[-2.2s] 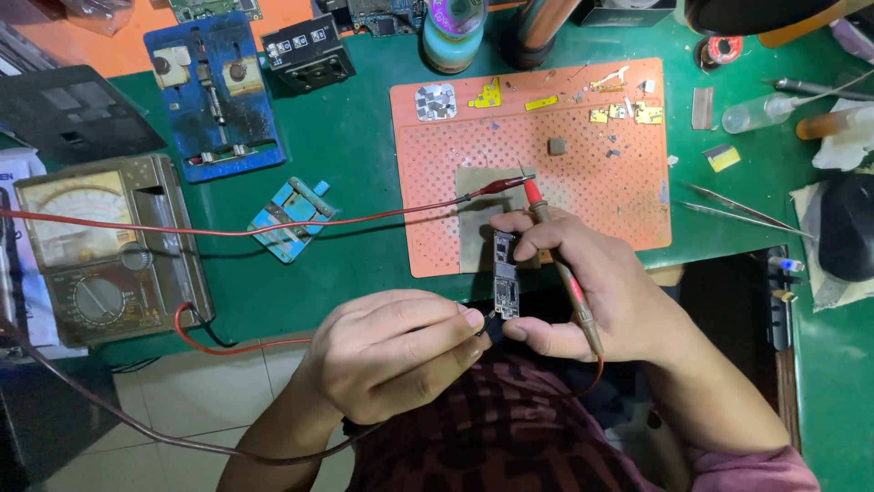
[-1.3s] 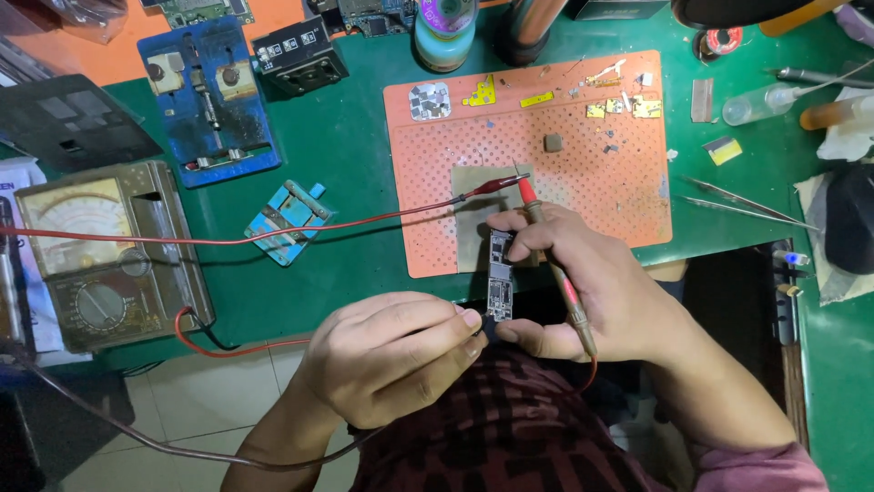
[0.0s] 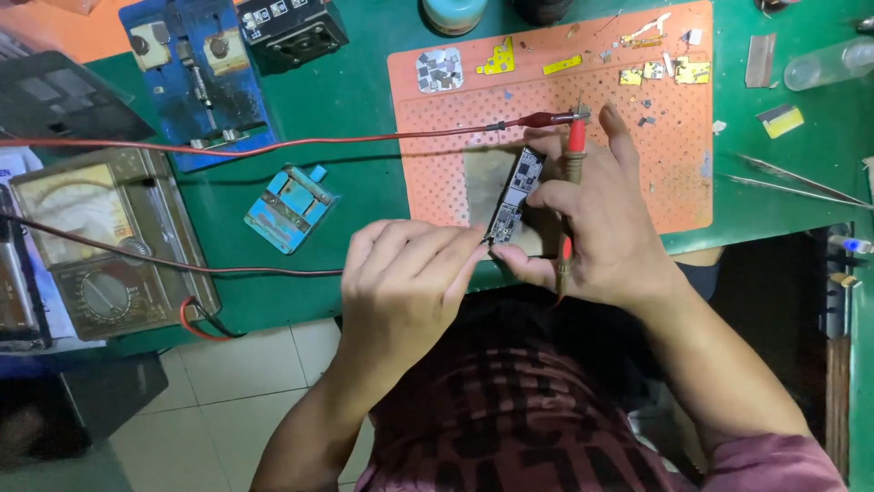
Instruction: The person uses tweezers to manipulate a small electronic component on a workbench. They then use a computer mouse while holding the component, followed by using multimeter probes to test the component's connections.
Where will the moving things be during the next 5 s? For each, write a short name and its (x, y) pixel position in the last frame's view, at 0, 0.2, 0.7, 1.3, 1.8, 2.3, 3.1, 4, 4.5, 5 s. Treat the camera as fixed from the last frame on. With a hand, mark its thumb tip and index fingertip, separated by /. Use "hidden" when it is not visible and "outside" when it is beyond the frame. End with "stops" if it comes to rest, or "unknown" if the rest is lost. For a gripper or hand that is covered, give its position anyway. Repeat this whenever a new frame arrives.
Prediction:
small phone logic board: (515, 195) (517, 197) (518, 200) (516, 204) (516, 203) (502, 212) (516, 193) (507, 202) stops
red multimeter probe: (569, 205) (573, 205) (579, 216) (577, 218) (574, 219) (570, 227) (611, 296) (603, 286) (594, 294) (589, 282)
red alligator clip lead: (544, 120) (548, 122) (561, 140) (560, 143) (556, 145) (534, 146) (522, 232) (514, 227) (511, 227) (513, 211)
left hand: (482, 238)/(477, 231) (483, 248)/(480, 236) (475, 255)/(474, 245) (472, 252)/(473, 250) (470, 250)/(471, 249) (473, 262)/(468, 251) (508, 234)/(490, 214) (469, 237)/(474, 216) (468, 233)/(465, 220) (470, 233)/(467, 220)
right hand: (494, 257)/(528, 209) (494, 260)/(532, 212) (500, 249)/(540, 215) (496, 249)/(535, 218) (497, 247)/(537, 216) (496, 280)/(520, 206) (561, 274)/(566, 238) (551, 258)/(546, 229) (547, 260)/(552, 228) (544, 242)/(548, 213)

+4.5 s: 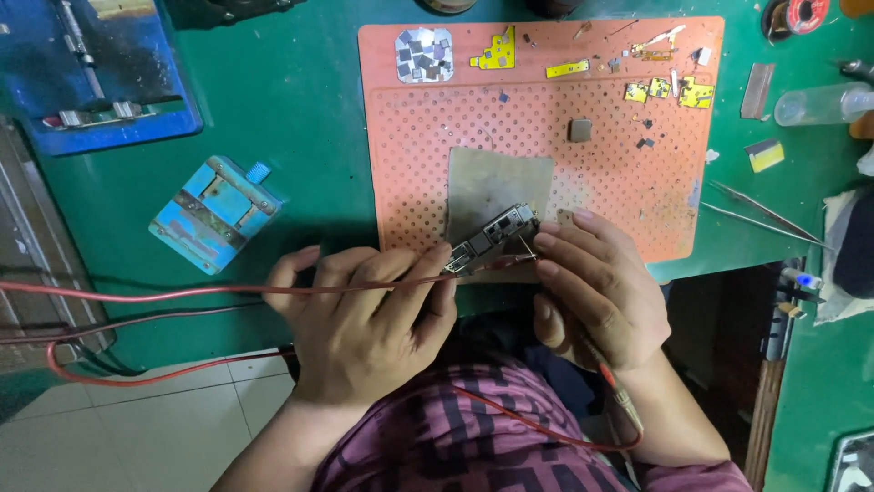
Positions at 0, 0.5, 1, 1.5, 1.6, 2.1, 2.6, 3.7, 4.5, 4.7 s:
small phone logic board: (489, 239) (492, 236) (495, 241) (519, 266) (522, 265) (524, 267) (514, 248) (499, 244) stops
red multimeter probe: (593, 355) (590, 343) (595, 349) (623, 363) (629, 367) (642, 374) (628, 369) (604, 346) stops
red alligator clip lead: (498, 265) (502, 249) (508, 244) (558, 270) (572, 271) (598, 278) (543, 259) (514, 238) stops
left hand: (445, 268)/(444, 254) (447, 268)/(446, 253) (456, 284)/(455, 261) (483, 296)/(487, 273) (488, 294)/(488, 269) (481, 296)/(476, 264) (480, 278)/(471, 269) (459, 264)/(457, 257) (464, 266)/(459, 258) (466, 268)/(459, 258)
right hand: (540, 310)/(546, 271) (539, 290)/(543, 254) (547, 296)/(546, 263) (584, 315)/(591, 275) (593, 316)/(598, 280) (618, 324)/(613, 280) (571, 298)/(576, 280) (551, 291)/(549, 258) stops

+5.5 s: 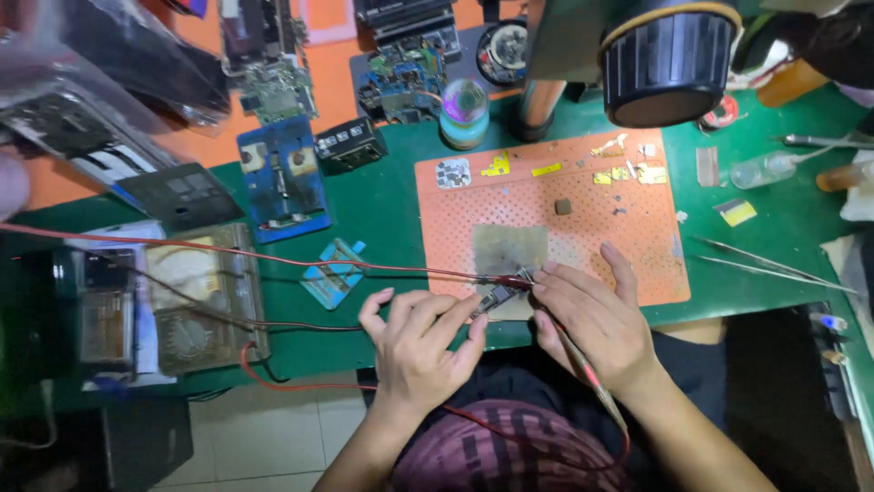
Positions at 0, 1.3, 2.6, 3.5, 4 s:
red multimeter probe: (575, 355) (581, 365) (590, 413) (557, 380) (575, 368)
red alligator clip lead: (509, 283) (513, 297) (495, 394) (373, 420) (420, 374)
black alligator clip lead: (472, 314) hidden (453, 304) stops
left hand: (481, 313)/(477, 303) (476, 343)/(475, 333) (482, 352)/(496, 350) (372, 425)/(381, 413) (410, 440)/(417, 441)
right hand: (538, 313)/(537, 298) (545, 328)/(538, 311) (575, 423)/(557, 401) (546, 368)/(534, 356) (597, 404)/(557, 373)

